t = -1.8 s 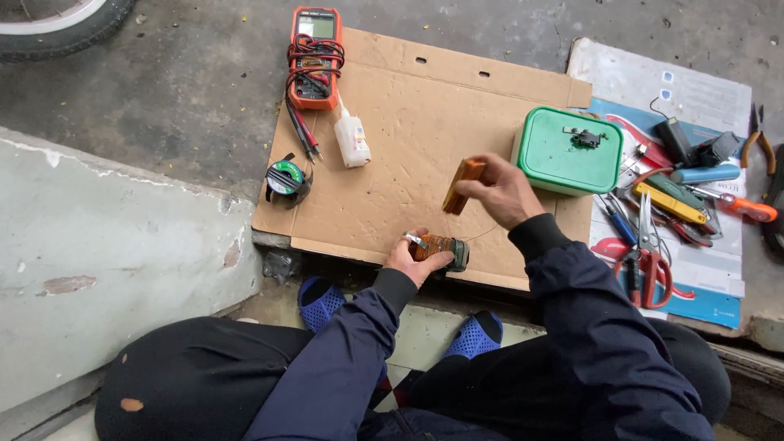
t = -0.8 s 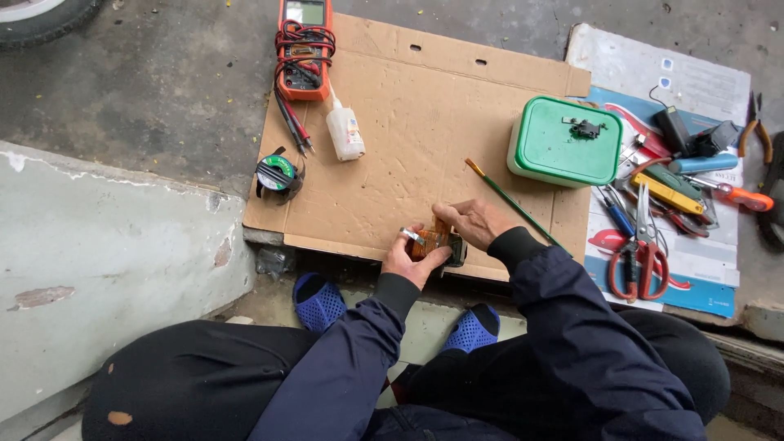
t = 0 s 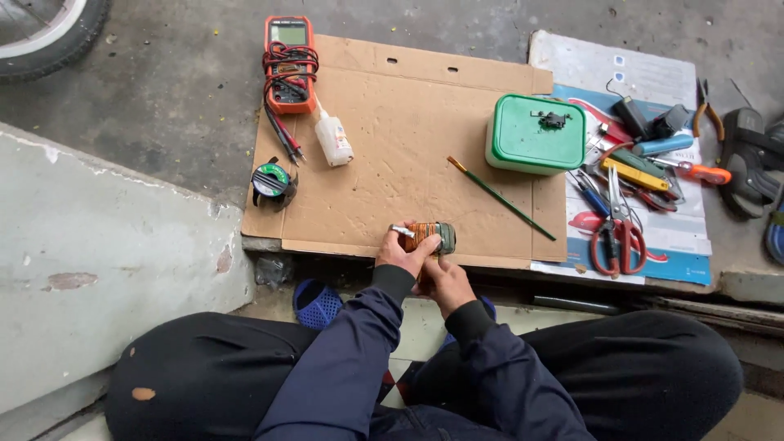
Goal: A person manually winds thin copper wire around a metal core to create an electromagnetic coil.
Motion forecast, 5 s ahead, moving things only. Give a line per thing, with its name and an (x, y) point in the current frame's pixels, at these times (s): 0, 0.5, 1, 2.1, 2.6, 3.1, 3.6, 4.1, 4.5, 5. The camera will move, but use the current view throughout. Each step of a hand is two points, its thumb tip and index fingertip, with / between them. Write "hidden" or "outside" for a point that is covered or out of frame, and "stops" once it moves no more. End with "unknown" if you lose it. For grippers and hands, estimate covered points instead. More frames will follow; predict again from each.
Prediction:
flat shuttle of copper wire: (430, 265) (439, 273) (456, 283) (463, 254) (463, 251) (469, 336) (472, 330) (470, 345) (481, 347) (488, 358)
left hand: (442, 239)/(415, 224) (439, 240)/(411, 226) (440, 237)/(417, 226) (447, 231)/(420, 221) (447, 234)/(421, 221) (440, 239)/(430, 220) (439, 238)/(433, 226) (439, 239)/(433, 227) (446, 229)/(433, 220) (444, 222)/(431, 209)
right hand: (420, 258)/(424, 270) (433, 286)/(435, 273) (450, 294)/(448, 276) (444, 254)/(451, 226) (442, 261)/(447, 219) (451, 341)/(456, 341) (455, 331)/(453, 323) (458, 353)/(455, 350) (460, 332)/(465, 341) (502, 320)/(478, 335)

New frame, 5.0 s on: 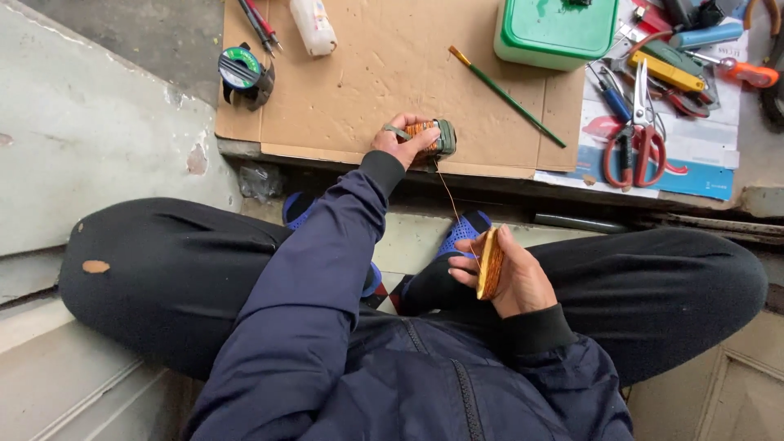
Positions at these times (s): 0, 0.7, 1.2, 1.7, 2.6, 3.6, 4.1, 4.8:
copper-wound metal core: (430, 136) (431, 145) (443, 148) (443, 144) (441, 142) (434, 147) stops
flat shuttle of copper wire: (490, 263) (473, 269) (476, 269) (476, 256) (505, 173) (482, 113) (478, 81) (471, 79)
left hand: (448, 132)/(435, 122) (444, 139)/(433, 132) (428, 168)/(443, 121) (430, 164)/(432, 129) (431, 161)/(436, 126) (433, 166)/(434, 130) (439, 161)/(435, 130) (451, 153)/(439, 134)
right hand: (507, 223)/(479, 242) (475, 230)/(461, 250) (480, 235)/(461, 242) (465, 245)/(466, 271) (491, 159)/(484, 202) (458, 109)/(466, 148) (459, 80)/(463, 117) (467, 97)/(464, 88)

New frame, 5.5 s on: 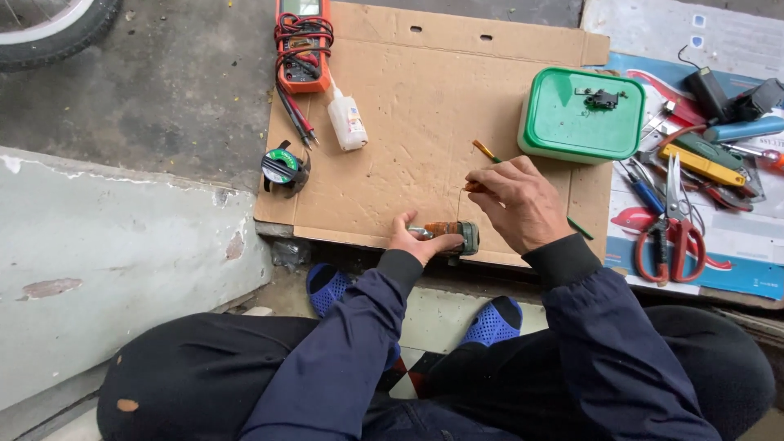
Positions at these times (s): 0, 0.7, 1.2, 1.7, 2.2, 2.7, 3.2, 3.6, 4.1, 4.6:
copper-wound metal core: (451, 236) (449, 235) (447, 236) (446, 238) (446, 237) (445, 238) (445, 239) (445, 239) (435, 236) (444, 236)
flat shuttle of copper wire: (475, 187) (449, 202) (445, 204) (442, 206) (444, 205) (444, 209) (444, 211) (440, 208) (440, 246) (442, 256)
left hand: (462, 241)/(417, 216) (469, 239)/(434, 227) (465, 237)/(439, 218) (462, 238)/(437, 222) (463, 239)/(438, 224) (458, 235)/(435, 223) (461, 239)/(437, 225) (458, 241)/(433, 227) (456, 237)/(433, 218) (460, 243)/(438, 221)
right hand: (472, 196)/(466, 177) (446, 188)/(447, 175) (442, 185)/(442, 176) (450, 193)/(444, 176) (444, 202)/(442, 177) (454, 192)/(458, 192) (450, 200)/(456, 193) (447, 181)/(443, 171) (434, 207)/(436, 203) (433, 268)/(438, 261)

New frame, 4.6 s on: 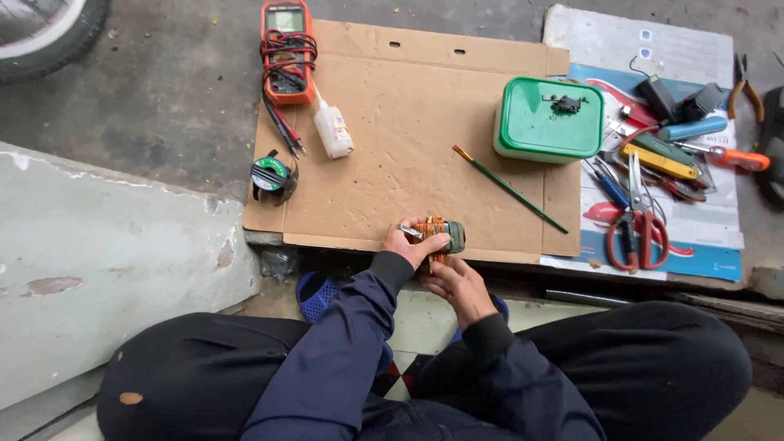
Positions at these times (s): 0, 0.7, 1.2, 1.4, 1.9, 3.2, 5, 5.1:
flat shuttle of copper wire: (437, 254) (445, 269) (454, 279) (469, 287) (471, 271) (493, 270) hidden hidden
left hand: (454, 240)/(431, 221) (453, 234)/(434, 219) (447, 239)/(430, 221) (446, 240)/(433, 223) (457, 239)/(444, 221) (440, 243)/(444, 204) unknown
right hand: (430, 265)/(433, 260) (445, 284)/(445, 285) (461, 290)/(447, 292) (454, 298)/(438, 289) (446, 273)/(453, 273) (466, 275)/(468, 282) unknown

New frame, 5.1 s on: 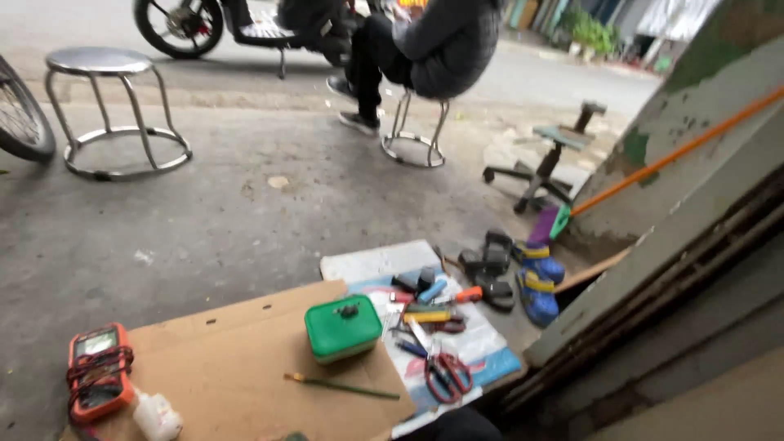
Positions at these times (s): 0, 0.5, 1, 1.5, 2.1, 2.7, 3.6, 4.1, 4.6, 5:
copper-wound metal core: (295, 437) (285, 424) (284, 414) (278, 414) (282, 428) stops
flat shuttle of copper wire: hidden (329, 437) (334, 433) (328, 439) outside (321, 439) outside outside outside outside
left hand: (298, 423)/(290, 403) outside/(278, 410) outside/(214, 438) (283, 416)/(259, 427) (278, 423)/(259, 426) outside outside outside outside outside/(317, 439)
right hand: outside/(318, 435) outside outside outside outside (320, 427)/outside outside outside/(346, 436) outside/(343, 435) outside/(348, 422)

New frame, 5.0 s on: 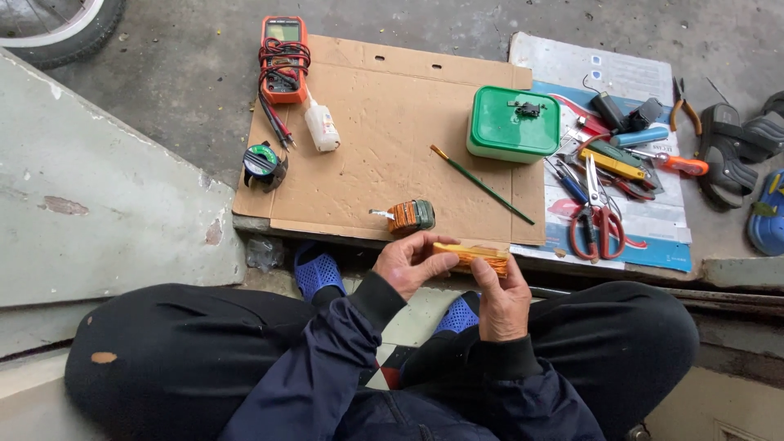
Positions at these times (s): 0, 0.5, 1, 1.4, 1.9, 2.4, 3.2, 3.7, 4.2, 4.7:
flat shuttle of copper wire: (472, 257) (491, 242) (455, 217) (411, 144) (401, 133) (459, 166) (429, 130) (401, 113) (392, 114) (397, 127)
left hand: (457, 259)/(453, 241) (391, 217)/(364, 212) (424, 219)/(405, 201) (427, 219)/(419, 197) (433, 230)/(416, 198) (430, 229)/(416, 196) (425, 234)/(416, 200) (426, 225)/(416, 197) (426, 220)/(415, 202) (429, 223)/(403, 213)
right hand: (474, 265)/(486, 243) (495, 246)/(506, 229) (455, 220)/(462, 207) (395, 148)/(409, 141) (392, 130)/(402, 135) (462, 158)/(465, 161) (433, 125)/(436, 127) (403, 105)/(406, 113) (391, 106)/(397, 117) (395, 120)/(406, 129)

